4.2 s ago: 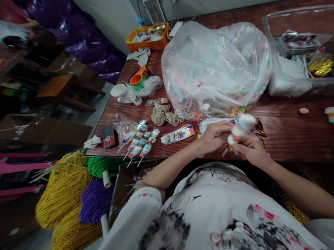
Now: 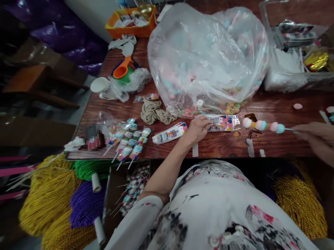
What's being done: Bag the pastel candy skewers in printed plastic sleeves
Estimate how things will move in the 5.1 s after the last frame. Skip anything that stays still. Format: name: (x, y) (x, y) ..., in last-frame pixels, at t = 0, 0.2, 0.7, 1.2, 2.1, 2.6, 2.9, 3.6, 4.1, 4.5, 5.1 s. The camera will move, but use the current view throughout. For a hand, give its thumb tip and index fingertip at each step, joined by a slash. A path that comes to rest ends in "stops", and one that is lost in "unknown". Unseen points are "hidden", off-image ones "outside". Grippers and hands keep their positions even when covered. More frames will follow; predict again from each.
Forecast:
pastel candy skewer: (267, 126) (243, 129) (240, 131) (242, 130) (233, 130) (228, 137) (230, 135) (227, 138) (223, 142) (234, 127) (218, 134)
printed plastic sleeve: (221, 123) (221, 123) (219, 122) (219, 123) (215, 124) (213, 135) (214, 134) (211, 135) (207, 135) (211, 108) (195, 119)
left hand: (212, 125)/(213, 126) (212, 125)/(213, 126) (211, 127)/(214, 127) (210, 127)/(214, 128) (219, 131)/(221, 125) (229, 150)/(235, 126) (225, 156)/(234, 120) (210, 139)/(215, 136) (212, 138)/(218, 136) (212, 137)/(194, 107) (192, 106)/(200, 121)
right hand: (303, 133)/(297, 129) (269, 135)/(263, 132) (270, 136)/(260, 133) (269, 140)/(260, 137) (259, 141)/(249, 136) (251, 142)/(242, 140) (251, 140)/(246, 139) (251, 145)/(243, 143) (240, 147)/(237, 149) (247, 144)/(245, 142) (233, 148)/(231, 145)

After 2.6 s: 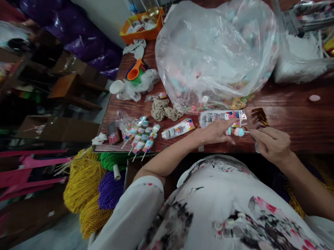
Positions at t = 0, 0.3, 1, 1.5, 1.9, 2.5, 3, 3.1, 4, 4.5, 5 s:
pastel candy skewer: (233, 131) (235, 130) (232, 132) (228, 136) (240, 121) (223, 129) (214, 131) (217, 128) (216, 129) stops
printed plastic sleeve: (219, 131) (220, 130) (217, 132) (215, 132) (218, 101) (198, 115) (197, 115) (198, 116) (198, 116) (198, 119) (202, 111)
left hand: (235, 144)/(240, 120) (230, 150)/(239, 114) (215, 134)/(221, 131) (218, 133)/(223, 131) (215, 130)/(198, 102) (196, 101)/(204, 115) (199, 104)/(205, 119) (199, 104)/(205, 118) (198, 105)/(206, 117) (200, 107)/(207, 121) (222, 123)/(220, 128)
right hand: (257, 136)/(247, 134) (257, 134)/(251, 133) (257, 139)/(249, 137) (246, 142)/(243, 143) (253, 139)/(251, 136) (238, 143)/(236, 140) (228, 145)/(226, 147) (232, 143)/(228, 141) (231, 143)/(227, 141) (230, 140)/(228, 143) (223, 143)/(223, 148)

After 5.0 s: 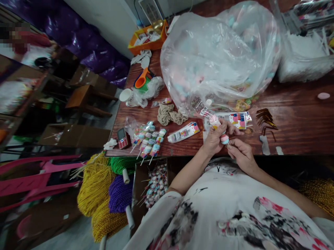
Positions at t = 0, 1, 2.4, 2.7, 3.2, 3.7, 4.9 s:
printed plastic sleeve: (207, 115) (208, 121) (205, 122) (202, 121) (206, 124) (204, 122) (201, 121)
left hand: (227, 125)/(225, 130) (226, 127)/(227, 135) (203, 111)/(211, 117) (201, 113)/(210, 121) (207, 115)/(213, 124) (201, 118)/(212, 125) (210, 120)/(215, 126)
right hand: (229, 145)/(229, 150) (232, 148)/(231, 152) (234, 147)/(232, 149) (233, 147)/(230, 147) (238, 144)/(232, 140) (235, 143)/(229, 141) (228, 141)/(224, 140)

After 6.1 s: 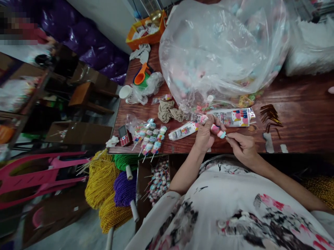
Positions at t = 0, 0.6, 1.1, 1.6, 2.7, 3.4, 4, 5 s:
printed plastic sleeve: (201, 119) (201, 123) (204, 122) (203, 118) (208, 116) (199, 119) (205, 120) (205, 121)
left hand: (213, 114)/(215, 124) (208, 118)/(207, 121) (227, 129)/(222, 128) (213, 123)/(214, 121) (209, 117)/(221, 120) (201, 118)/(212, 118) (203, 111)/(215, 122) (194, 111)/(207, 117)

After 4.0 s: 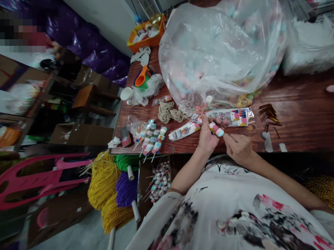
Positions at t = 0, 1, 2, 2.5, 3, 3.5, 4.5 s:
pastel candy skewer: (213, 127) (213, 128) (213, 129) (216, 124) (216, 121) (218, 121) (216, 138)
printed plastic sleeve: (204, 120) (204, 121) (205, 121) (211, 118) (210, 116) (211, 116) (211, 137)
left hand: (202, 112)/(213, 122) (193, 111)/(205, 117) (209, 119)/(214, 123) (227, 128)/(223, 122) (220, 119)/(226, 124) (236, 137)/(236, 137) (227, 146)/(225, 136)
right hand: (228, 139)/(223, 136) (224, 137)/(222, 139) (224, 140)/(222, 144) (223, 137)/(224, 142) (226, 135)/(222, 136) (231, 133)/(227, 134) (233, 142)/(224, 142)

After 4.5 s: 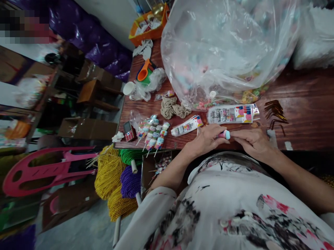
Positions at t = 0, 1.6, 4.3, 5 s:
pastel candy skewer: (219, 135) (218, 133) (246, 139) (245, 145)
printed plastic sleeve: (214, 133) (211, 128) (241, 139) (241, 147)
left hand: (230, 142)/(228, 133) (221, 142)/(221, 144) (249, 145)/(245, 145) (261, 156)/(247, 148)
right hand: (237, 138)/(227, 139) (228, 143)/(224, 136) (263, 130)/(262, 128) (247, 141)/(250, 141)

